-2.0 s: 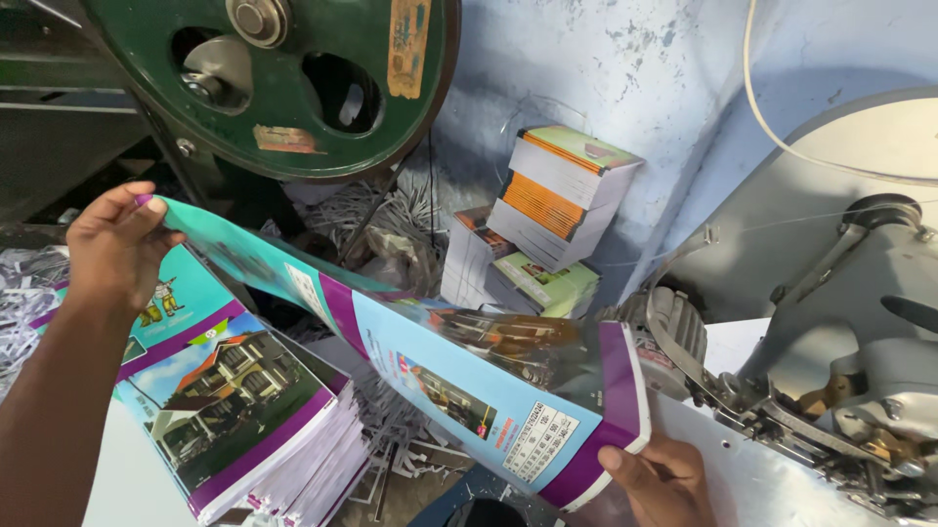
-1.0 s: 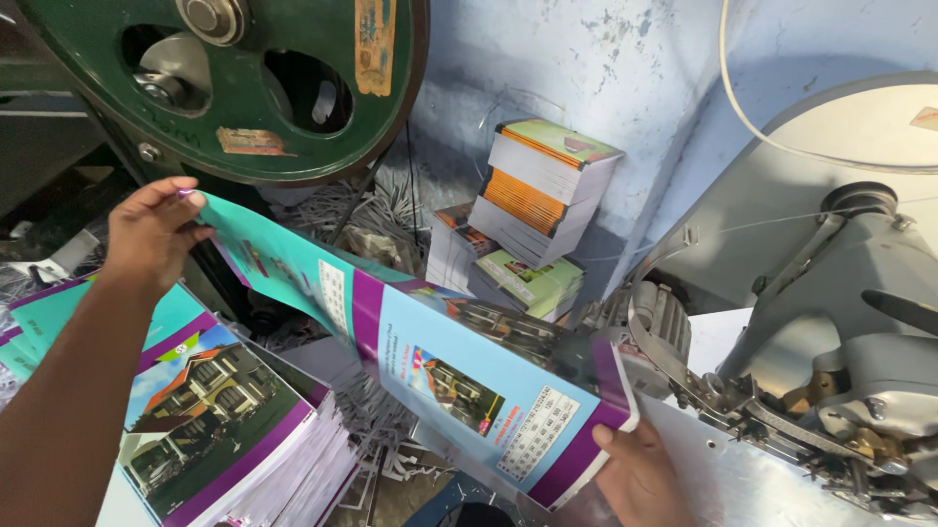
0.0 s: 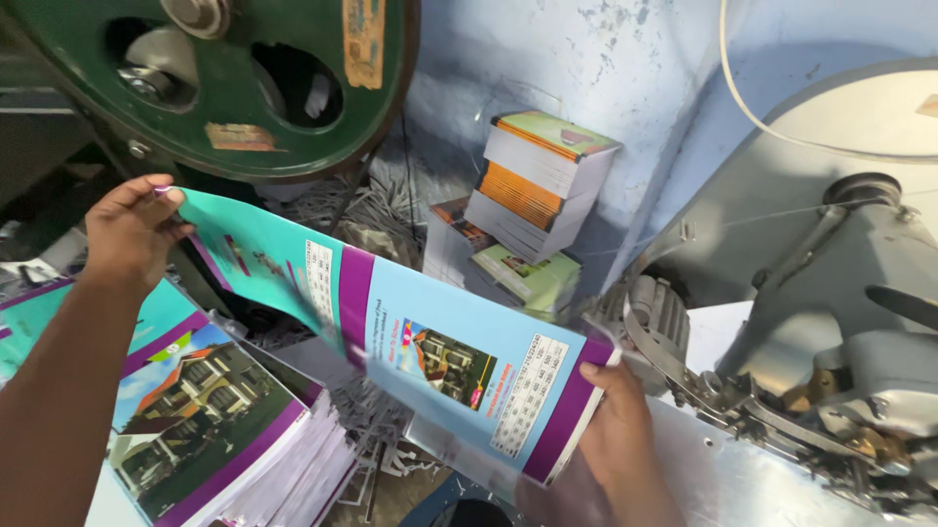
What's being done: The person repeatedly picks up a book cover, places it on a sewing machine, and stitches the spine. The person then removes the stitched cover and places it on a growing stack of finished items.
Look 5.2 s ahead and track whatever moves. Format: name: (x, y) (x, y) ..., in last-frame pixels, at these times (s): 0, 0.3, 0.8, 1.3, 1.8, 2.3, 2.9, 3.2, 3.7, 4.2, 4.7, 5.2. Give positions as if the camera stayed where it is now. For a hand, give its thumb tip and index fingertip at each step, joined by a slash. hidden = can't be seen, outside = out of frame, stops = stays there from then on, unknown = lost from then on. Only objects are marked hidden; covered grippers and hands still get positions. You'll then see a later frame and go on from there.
teal and blue booklet with purple bands: (356, 307) (396, 336) (443, 359) (493, 382) (527, 398) (558, 405) (569, 415) (575, 419) (577, 422) (593, 430) (630, 450) (657, 462)
left hand: (174, 195)/(170, 183) (247, 208)/(246, 196) (320, 227)/(320, 218) (359, 246)/(359, 238) (389, 256)/(388, 247) (410, 260)/(408, 250) (421, 265)/(420, 253) (427, 272)/(427, 258) (427, 273)/(427, 259) (439, 279)/(436, 267) (467, 294)/(461, 273) (491, 300)/(485, 282)
right hand: (592, 367)/(579, 342) (610, 398)/(605, 398) (658, 423)/(677, 453) (728, 459)/(736, 496) (779, 485)/outside (823, 495)/(891, 463) (836, 514)/(887, 456) (840, 515)/(893, 458) (843, 520)/(895, 462) (840, 509)/(915, 462) (872, 526)/(908, 470) outside

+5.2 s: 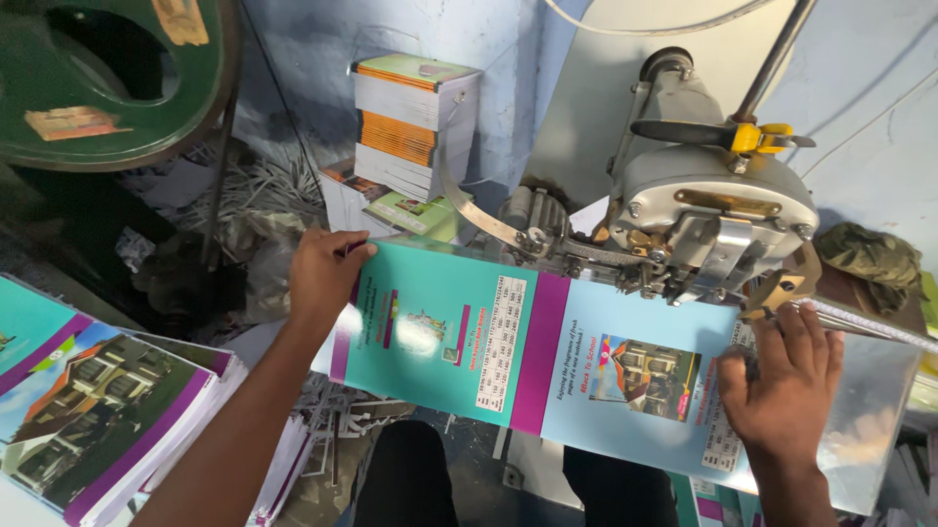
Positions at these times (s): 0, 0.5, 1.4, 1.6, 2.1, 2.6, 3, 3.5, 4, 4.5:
teal and blue booklet with purple bands: (539, 354) (558, 358) (603, 366) (603, 366) (620, 371) (682, 384) (698, 387) (699, 387) (713, 390) (759, 397)
left hand: (372, 249)/(364, 233) (385, 250)/(376, 234) (425, 260)/(415, 243) (425, 260)/(414, 245) (438, 267)/(420, 255) (482, 294)/(480, 271) (494, 296)/(494, 275) (497, 297)/(494, 274) (509, 299)/(509, 279) (554, 310)/(553, 292)
right hand: (732, 356)/(758, 319) (699, 338)/(742, 305) (717, 343)/(735, 296) (717, 344)/(734, 297) (702, 331)/(740, 297) (688, 339)/(721, 294) (704, 341)/(735, 293) (706, 341)/(736, 294) (707, 338)/(747, 313) (697, 342)/(711, 296)

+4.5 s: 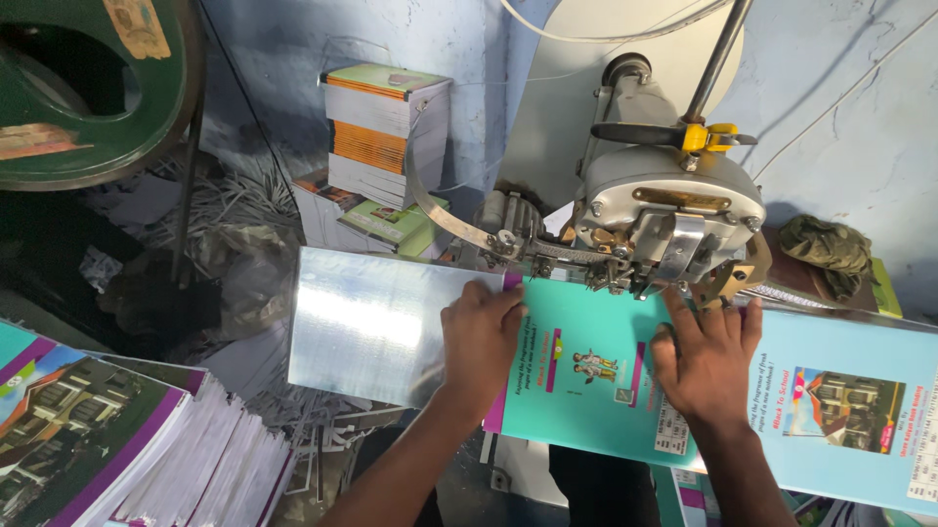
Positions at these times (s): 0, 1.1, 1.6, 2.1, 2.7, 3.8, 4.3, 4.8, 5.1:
teal and blue booklet with purple bands: (718, 384) (750, 392) (793, 401) (810, 400) (827, 407) (854, 425) (878, 433) (916, 476) outside
left hand: (523, 309)/(522, 291) (550, 319)/(550, 293) (577, 328)/(579, 300) (592, 342)/(592, 307) (605, 353)/(604, 309) (619, 365)/(624, 314) (639, 363)/(646, 319) (681, 387)/(683, 327) (719, 412)/(716, 348)
right hand: (661, 334)/(672, 289) (688, 340)/(700, 298) (637, 336)/(664, 290) (653, 336)/(678, 288) (664, 340)/(692, 294) (794, 387)/(778, 309) (851, 397)/(823, 313) (922, 438)/(923, 394) outside

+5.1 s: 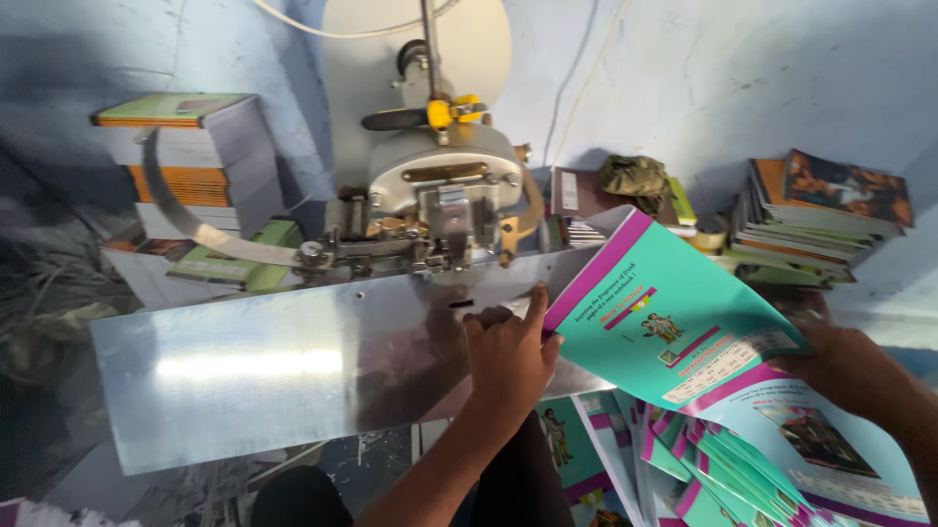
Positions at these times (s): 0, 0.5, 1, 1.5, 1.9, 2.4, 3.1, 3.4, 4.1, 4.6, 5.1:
teal and blue booklet with purple bands: (740, 378) (857, 448) outside (803, 445) (820, 448) (820, 448) (820, 448) (820, 448) hidden hidden hidden
left hand: (558, 340)/(541, 286) (612, 373)/(608, 328) (616, 375)/(617, 332) (618, 378)/(622, 331) (619, 380)/(625, 332) (595, 377)/(600, 333) (450, 374)/(447, 367) (377, 380)/(372, 354) (286, 409)/(272, 371) (197, 485)/(177, 448) outside
right hand: (772, 362)/(772, 338) (893, 450)/(896, 440) outside (819, 474)/(802, 440) (801, 451)/(799, 425) (756, 383)/(762, 359) (568, 335)/(560, 304) (498, 341)/(492, 308) (331, 368)/(322, 338) (279, 372)/(250, 343) (273, 371)/(250, 345)

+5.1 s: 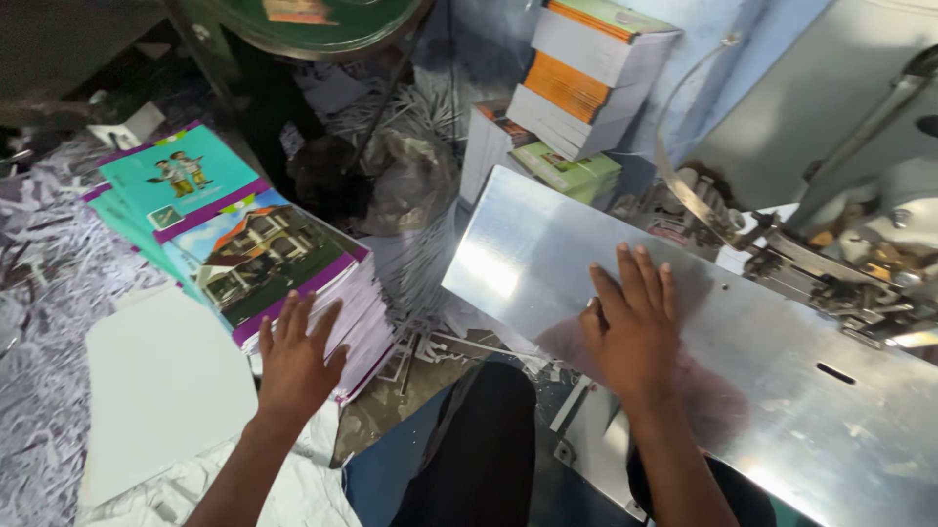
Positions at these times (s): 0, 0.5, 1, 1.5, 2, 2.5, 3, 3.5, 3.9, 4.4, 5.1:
teal and blue booklet with purple bands: (211, 209) (211, 209) (211, 209) (214, 213) (218, 215) (218, 218) (224, 217) (228, 252) (251, 265) (285, 270) (340, 284)
left hand: (344, 351)/(335, 304) (287, 350)/(269, 306) (280, 342)/(271, 311) (264, 320)/(218, 317) (271, 315)/(218, 305) (268, 312)/(207, 308) (260, 304)/(257, 307) (298, 342)/(286, 331) (341, 347)/(336, 328) (325, 327)/(302, 323) (425, 251)/(428, 214)
right hand: (595, 302)/(595, 269) (598, 302)/(596, 268) (598, 302)/(598, 269) (599, 306)/(598, 271) (600, 307)/(598, 273) (597, 304)/(596, 270) (578, 311)/(583, 287) (400, 333)/(405, 324) (364, 326)/(368, 323) (418, 317)/(423, 303) (493, 305)/(496, 285)

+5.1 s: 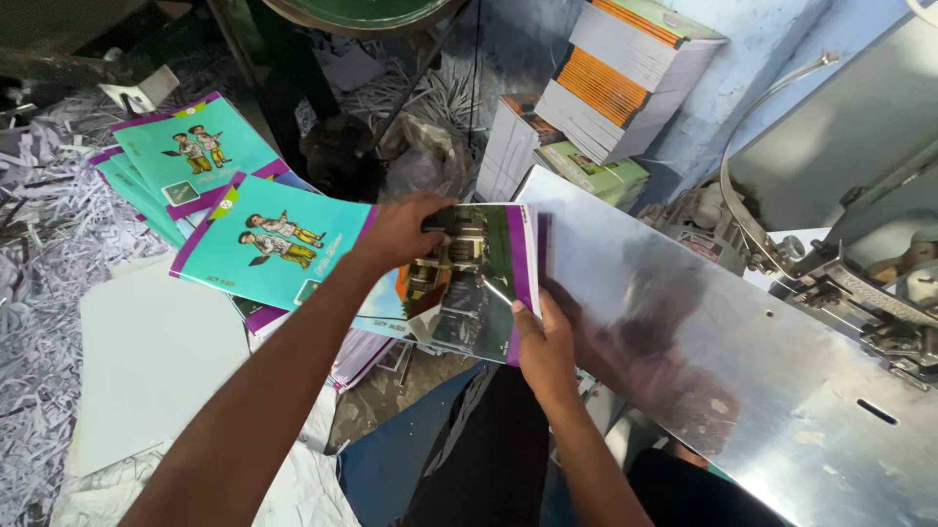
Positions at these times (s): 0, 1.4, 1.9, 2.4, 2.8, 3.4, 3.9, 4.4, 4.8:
teal and blue booklet with purple bands: (356, 266) (411, 280) (478, 294) (505, 305) (506, 303) (518, 298) (520, 299) (515, 302) (513, 305)
left hand: (447, 240)/(453, 203) (504, 259)/(496, 238) (532, 255)/(521, 235) (410, 174)/(383, 194) (374, 184)/(364, 195) (501, 206)/(485, 187) (658, 300)/(656, 258) (579, 207)/(529, 226) (477, 161)/(440, 191)
right hand: (515, 304)/(519, 283) (575, 355)/(567, 354) (664, 397)/(653, 392) (710, 416)/(699, 408) (712, 413)/(697, 410) (718, 414)/(698, 408) (714, 414)/(695, 411) (715, 419)/(700, 413) (716, 423)/(702, 416)

